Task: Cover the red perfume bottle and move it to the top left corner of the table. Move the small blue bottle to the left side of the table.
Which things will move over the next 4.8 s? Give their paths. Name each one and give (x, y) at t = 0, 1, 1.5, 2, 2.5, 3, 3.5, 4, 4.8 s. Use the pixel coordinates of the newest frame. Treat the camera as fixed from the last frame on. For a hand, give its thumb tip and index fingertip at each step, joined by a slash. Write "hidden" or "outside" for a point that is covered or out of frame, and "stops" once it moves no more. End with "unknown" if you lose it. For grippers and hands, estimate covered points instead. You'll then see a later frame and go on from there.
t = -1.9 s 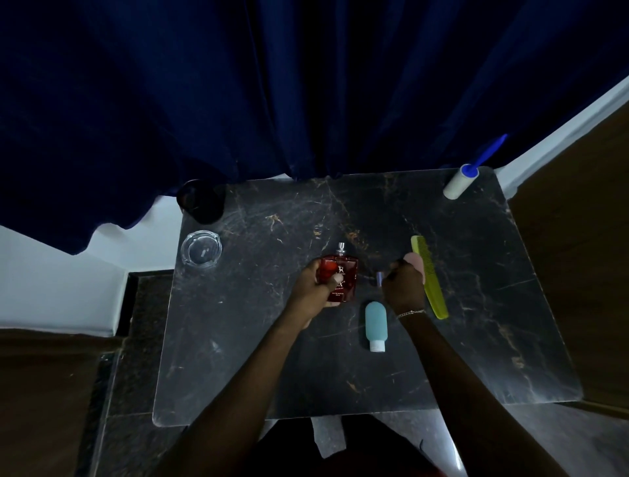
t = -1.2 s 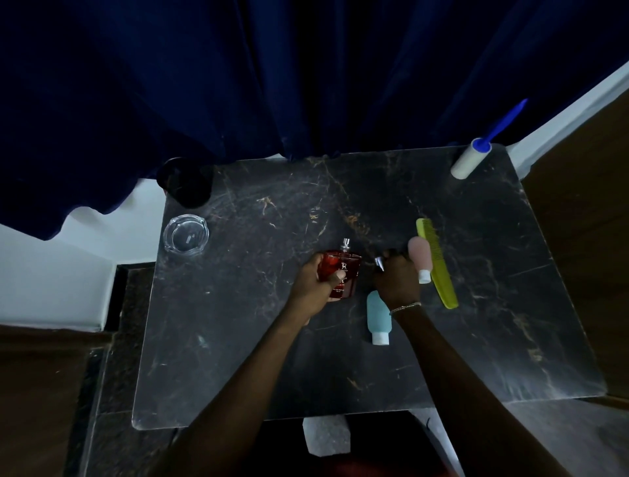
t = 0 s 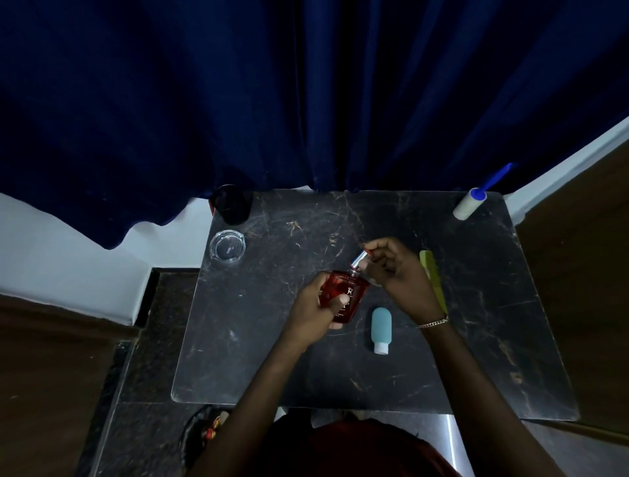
red perfume bottle: (344, 294) (303, 282) (283, 274) (276, 232) (276, 211) (276, 205) stops
silver perfume cap: (360, 260) (304, 247) (281, 244) (273, 213) (271, 196) stops
left hand: (347, 294)/(341, 275) (302, 280)/(300, 267) (280, 275)/(275, 258) (277, 244)/(269, 225) (270, 225)/(266, 205) (271, 215)/(265, 199) (274, 214)/(262, 197) (278, 241)/(263, 224) (372, 321)/(361, 293)
right hand: (362, 266)/(364, 250) (307, 278)/(305, 230) (284, 287)/(288, 268) (277, 244)/(283, 227) (280, 218)/(281, 206) (283, 212)/(282, 199) (277, 213)/(283, 193) (295, 239)/(310, 219) (400, 325)/(412, 301)

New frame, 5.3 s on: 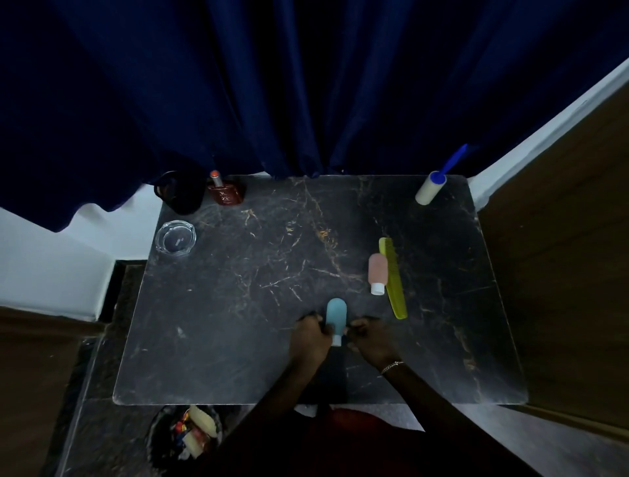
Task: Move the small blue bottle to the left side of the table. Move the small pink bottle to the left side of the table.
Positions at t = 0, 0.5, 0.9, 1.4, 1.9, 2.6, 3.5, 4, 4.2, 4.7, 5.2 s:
small blue bottle: (336, 320) (329, 316) (291, 290) (235, 236) (218, 216) (220, 222) stops
left hand: (331, 324)/(325, 325) (328, 322)/(323, 322) (287, 302)/(283, 299) (230, 252)/(225, 244) (218, 238)/(211, 222) (218, 250)/(213, 228) (238, 270)/(228, 236) (324, 278)/(315, 244) (356, 280)/(346, 248) (371, 275)/(372, 270) (370, 275)/(370, 271)
right hand: (350, 337)/(354, 340) (341, 338)/(344, 333) (298, 310)/(303, 306) (242, 253)/(249, 245) (221, 227)/(228, 216) (223, 231)/(232, 217) (249, 270)/(266, 234) (345, 279)/(364, 252) (377, 278)/(393, 258) (382, 278)/(388, 272) (378, 278)/(383, 277)

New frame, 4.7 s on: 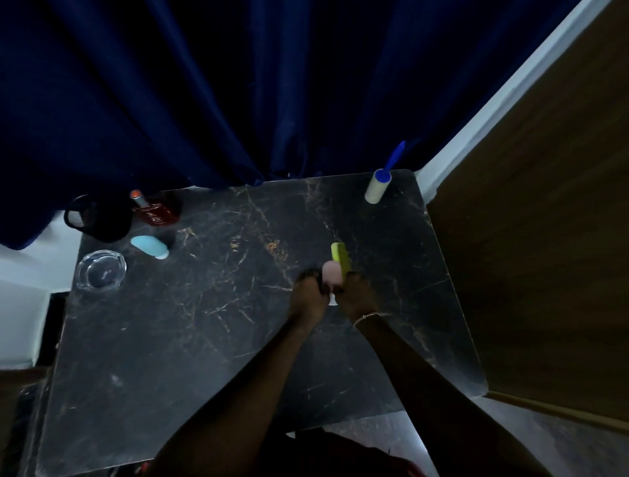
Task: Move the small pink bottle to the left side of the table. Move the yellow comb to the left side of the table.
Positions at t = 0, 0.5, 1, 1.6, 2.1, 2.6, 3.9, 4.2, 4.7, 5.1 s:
small pink bottle: (332, 280) (329, 278) (288, 275) (189, 280) (145, 285) (140, 285) stops
yellow comb: (344, 268) (344, 268) (344, 268) (344, 268) (344, 268) (344, 268) (344, 268) (344, 268) (344, 268) (347, 285)
left hand: (324, 286)/(325, 280) (323, 286)/(323, 282) (283, 288)/(284, 280) (181, 301)/(176, 294) (131, 301)/(128, 288) (124, 301)/(123, 288) (135, 335)/(115, 304) (185, 332)/(172, 298) (301, 305)/(289, 275) (338, 300)/(341, 292)
right hand: (336, 288)/(343, 280) (332, 289)/(338, 286) (292, 289)/(293, 291) (192, 297)/(197, 290) (149, 294)/(158, 287) (139, 291)/(157, 275) (159, 326)/(186, 289) (203, 328)/(229, 289) (317, 300)/(337, 276) (352, 298)/(356, 289)

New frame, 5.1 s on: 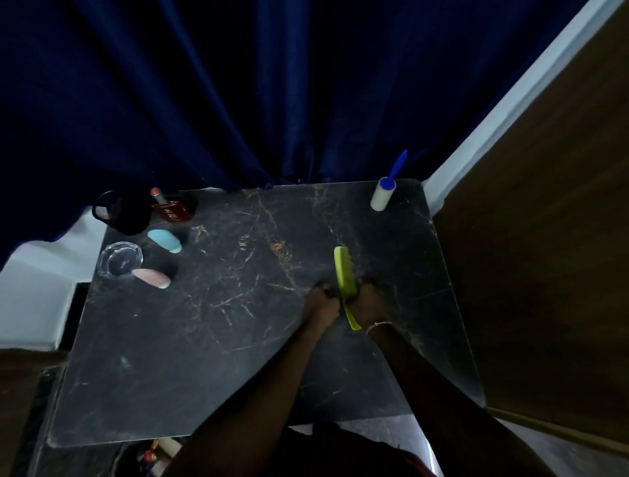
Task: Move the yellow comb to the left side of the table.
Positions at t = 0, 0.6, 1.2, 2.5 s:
yellow comb: (347, 287) (349, 290) (324, 287) (211, 239)
left hand: (336, 301)/(340, 294) (340, 298)/(344, 295) (317, 296)/(318, 292) (209, 265)/(208, 263)
right hand: (350, 300)/(355, 292) (349, 303)/(352, 302) (347, 280)/(336, 275) (209, 264)/(210, 250)

